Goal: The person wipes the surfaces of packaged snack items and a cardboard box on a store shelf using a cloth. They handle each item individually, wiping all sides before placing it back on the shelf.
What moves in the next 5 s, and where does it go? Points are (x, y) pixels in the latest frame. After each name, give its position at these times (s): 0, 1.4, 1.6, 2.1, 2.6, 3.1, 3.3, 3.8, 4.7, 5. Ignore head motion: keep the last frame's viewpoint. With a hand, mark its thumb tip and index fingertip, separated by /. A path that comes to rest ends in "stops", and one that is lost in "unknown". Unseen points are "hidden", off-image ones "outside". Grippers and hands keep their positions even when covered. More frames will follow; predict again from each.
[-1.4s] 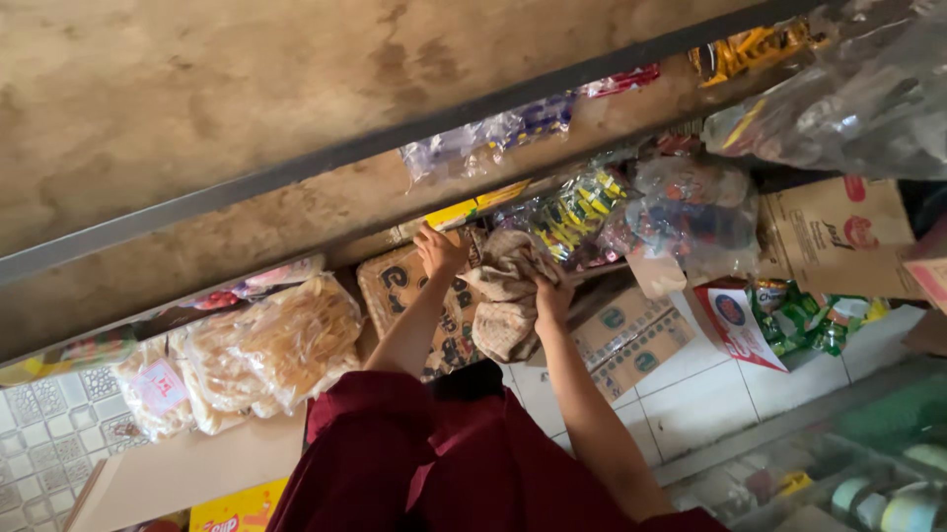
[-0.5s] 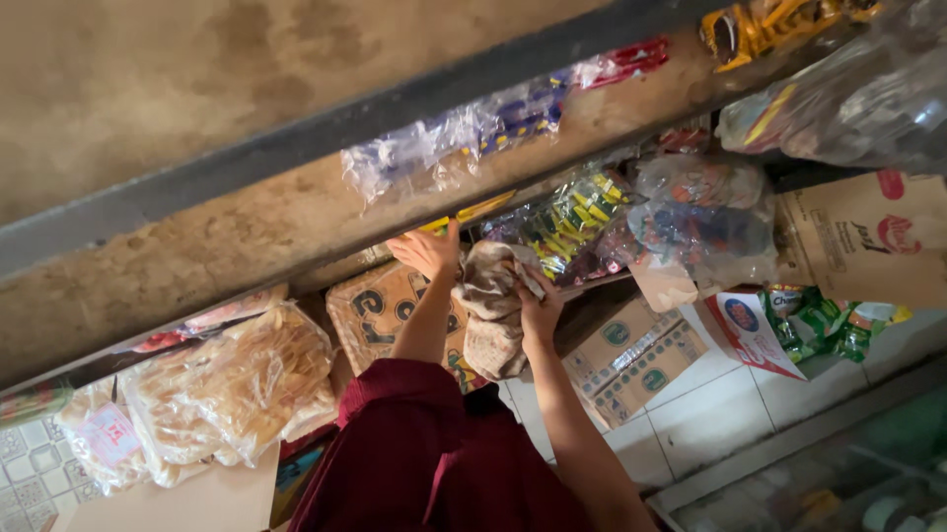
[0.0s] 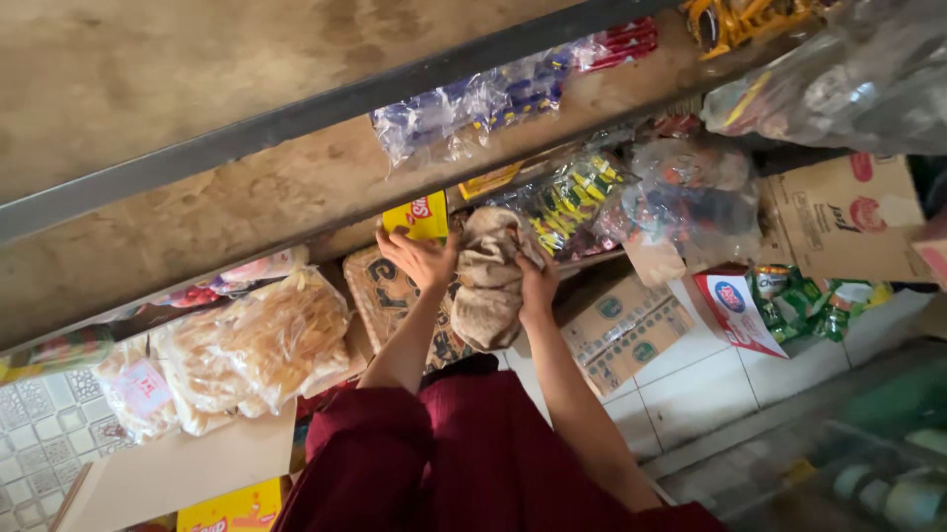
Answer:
beige checked cloth: (490, 276) (543, 206) (502, 240) (586, 186) (656, 168) (492, 241) (552, 171) (555, 156) (579, 139) (599, 122)
yellow and green Siip box: (416, 217) (473, 259) (490, 235) (491, 253) (498, 221) (528, 193) (470, 229) (461, 217) (474, 208) (493, 200)
left hand: (451, 224)/(395, 222) (502, 327)/(450, 296) (502, 318)/(452, 288) (499, 326)/(445, 301) (451, 266)/(388, 238) (442, 251)/(390, 232) (437, 259)/(385, 233) (418, 263)/(374, 242) (418, 272)/(378, 246) (416, 273)/(417, 231)
right hand: (518, 251)/(527, 234) (531, 250)/(511, 217) (491, 292)/(464, 271) (563, 219)/(554, 188) (653, 204)/(673, 165) (474, 297)/(463, 278) (525, 239)/(521, 216) (523, 221)/(509, 192) (583, 155)/(585, 123) (618, 139)/(636, 111)

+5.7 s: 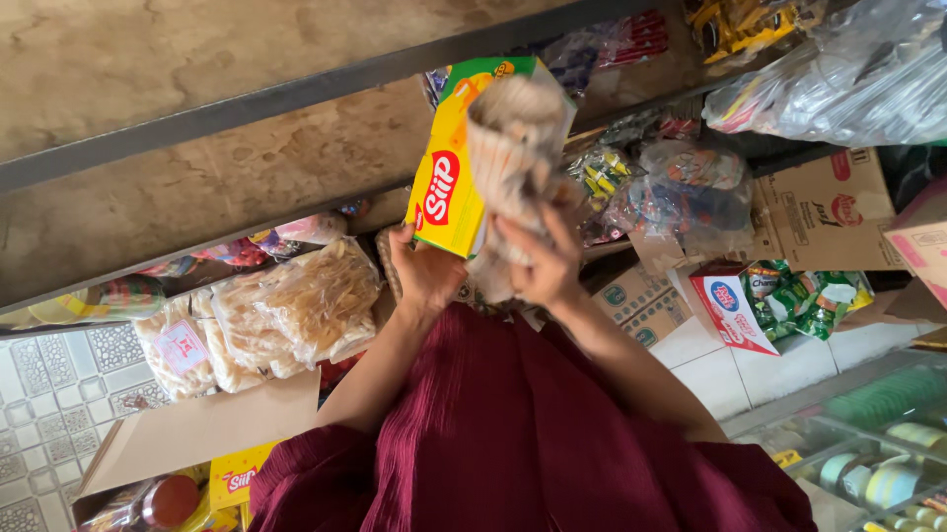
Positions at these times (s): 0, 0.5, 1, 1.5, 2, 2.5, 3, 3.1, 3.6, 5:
beige checked cloth: (516, 170) (596, 163) (558, 228) (564, 287) (593, 276) (579, 288) (533, 302) (533, 303) (525, 302) (521, 311)
yellow and green Siip box: (466, 155) (506, 178) (496, 171) (524, 208) (521, 236) (496, 268) (450, 238) (446, 236) (445, 201) (471, 184)
left hand: (409, 226)/(452, 203) (417, 234)/(470, 208) (411, 235)/(465, 205) (425, 247)/(461, 217) (434, 259)/(452, 234) (451, 276)/(444, 250) (457, 249)/(408, 230) (452, 244)/(401, 231) (456, 190)/(391, 182) (448, 171)/(429, 160)
right hand: (510, 240)/(505, 216) (624, 101)/(620, 85) (564, 164)/(549, 154) (591, 145)/(577, 128) (588, 186)/(576, 177) (561, 225)/(554, 221) (524, 252)/(522, 249) (526, 254)/(522, 252) (530, 251)/(522, 251) (522, 263)/(516, 260)

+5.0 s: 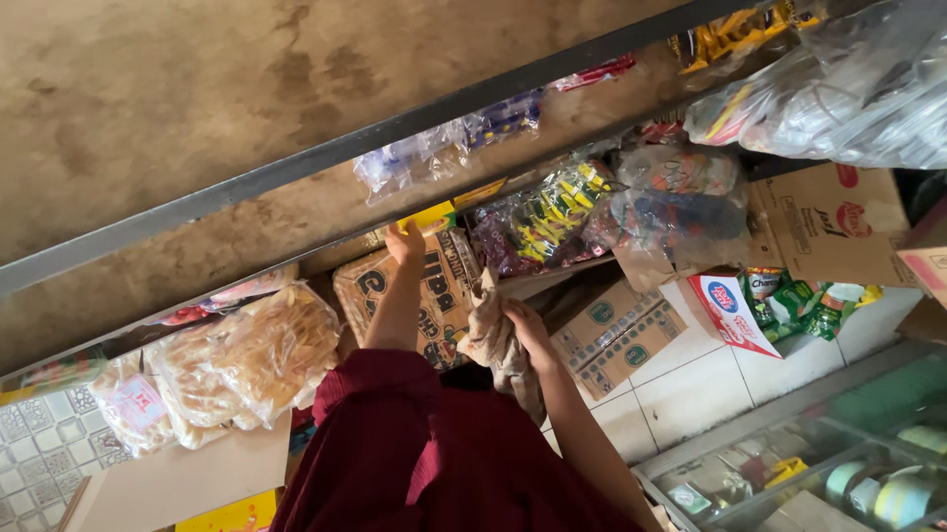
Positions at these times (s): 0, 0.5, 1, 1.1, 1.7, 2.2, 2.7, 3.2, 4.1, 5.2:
beige checked cloth: (499, 343) (500, 341) (506, 310) (510, 303) (499, 294) (466, 337) (457, 391) (499, 400) (496, 412) (424, 422)
yellow Siip cheese box: (229, 517) (229, 517) (229, 517) (229, 517) (229, 517) (229, 517) (229, 517) (229, 517) (229, 517) outside
left hand: (408, 196)/(388, 184) (442, 193)/(392, 194) (443, 248)/(438, 248) (436, 260)/(434, 259) (426, 281)/(424, 280) (395, 324)/(388, 316) (362, 397)/(352, 389) (422, 379)/(408, 364) (421, 368)/(415, 360) (290, 473)/(272, 466)
right hand: (497, 292)/(491, 286) (502, 289)/(497, 283) (522, 249)/(512, 244) (531, 241)/(516, 240) (524, 232)/(494, 232) (501, 278)/(471, 270) (503, 336)/(472, 320) (558, 353)/(533, 332) (550, 361)/(523, 341) (479, 382)/(456, 359)

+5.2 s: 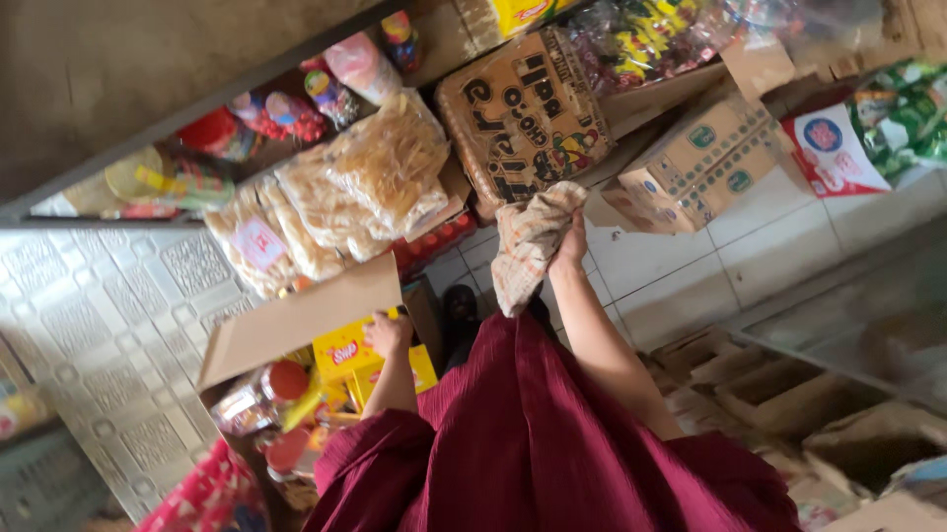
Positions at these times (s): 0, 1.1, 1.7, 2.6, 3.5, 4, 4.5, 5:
beige checked cloth: (530, 242) (514, 274) (503, 267) (521, 258) (558, 183) (618, 6) outside outside
yellow Siip cheese box: (355, 346) (365, 340) (368, 337) (368, 333) (438, 149) (613, 28) outside outside
left hand: (399, 310)/(380, 307) (336, 345)/(330, 331) (332, 319)/(326, 325) (361, 342)/(345, 347) (390, 149)/(412, 136) (561, 89)/(502, 43) (644, 52)/(568, 4) (632, 47)/(551, 0)
right hand: (587, 193)/(559, 177) (570, 240)/(548, 222) (561, 230)/(540, 215) (578, 222)/(557, 208) (626, 135)/(594, 123) (585, 85)/(609, 47) outside (645, 34)/outside

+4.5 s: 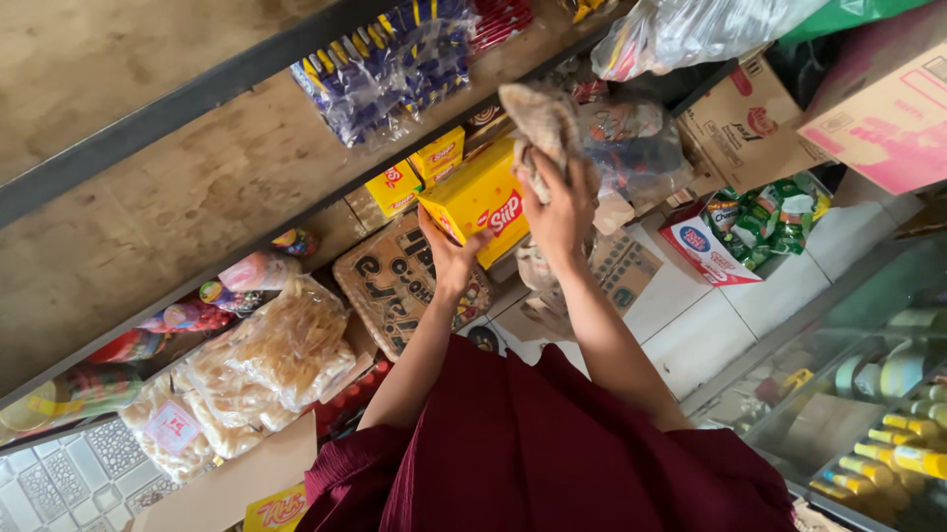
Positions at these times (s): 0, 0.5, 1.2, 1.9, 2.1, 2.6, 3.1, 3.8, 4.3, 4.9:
beige checked cloth: (545, 148) (484, 179) (574, 224) (468, 219) (479, 187) (558, 163) (507, 167) (510, 259) (504, 159) (424, 232)
yellow Siip cheese box: (485, 202) (489, 186) (493, 197) (453, 198) (447, 214) (447, 216) (444, 237) (447, 253) (455, 260) (412, 240)
left hand: (488, 233)/(427, 199) (481, 228)/(412, 199) (457, 234)/(426, 215) (411, 240)/(449, 218) (413, 243)/(453, 225) (384, 257)/(420, 232) (371, 267)/(409, 241) (365, 220)/(400, 202) (417, 241)/(455, 230) (372, 222)/(404, 203)
right hand: (524, 179)/(535, 154) (477, 229)/(476, 204) (595, 160)/(606, 146) (465, 288)/(448, 270) (473, 249)/(464, 232) (561, 116)/(566, 106) (488, 152)/(484, 137) (494, 220)/(490, 199) (499, 187)/(502, 165) (451, 303)/(439, 274)

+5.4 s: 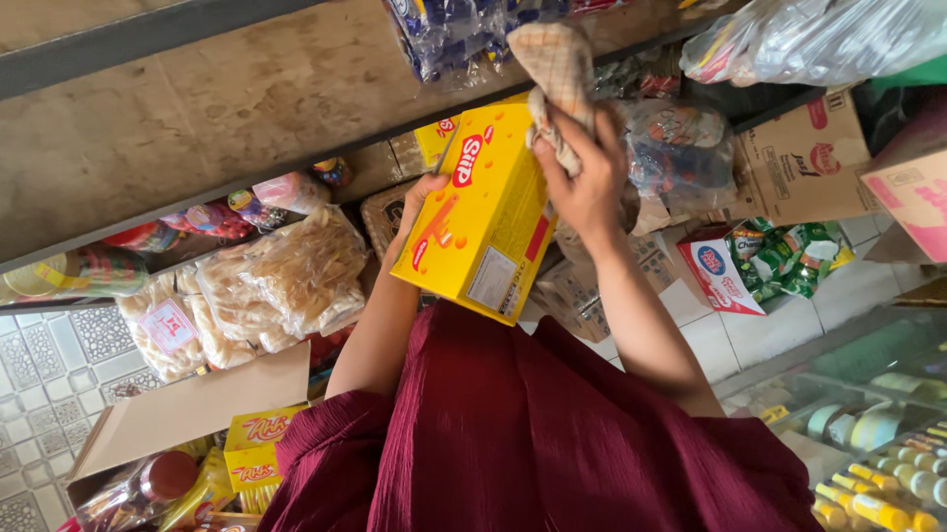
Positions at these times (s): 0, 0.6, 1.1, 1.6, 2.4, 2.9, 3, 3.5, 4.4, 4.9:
beige checked cloth: (559, 92) (500, 190) (560, 150) (549, 183) (579, 234) (551, 260) (536, 273) (480, 322) (484, 285) (544, 151)
yellow Siip cheese box: (481, 207) (463, 170) (517, 238) (504, 236) (488, 242) (472, 254) (484, 252) (396, 227) (448, 196) (453, 216)
left hand: (445, 178)/(485, 161) (433, 157)/(458, 146) (515, 221)/(501, 162) (508, 229)/(473, 165) (498, 266)/(492, 176) (465, 304)/(467, 218) (459, 297)/(444, 203) (363, 240)/(342, 158) (412, 198)/(422, 157) (415, 202)/(452, 201)
right hand: (539, 143)/(549, 111) (491, 268)/(494, 244) (540, 199)/(544, 179) (524, 224)/(526, 199) (537, 194)/(529, 174) (525, 171)/(505, 166) (542, 165)/(504, 163) (481, 220)/(459, 216) (497, 226)/(496, 202) (511, 146)/(530, 117)

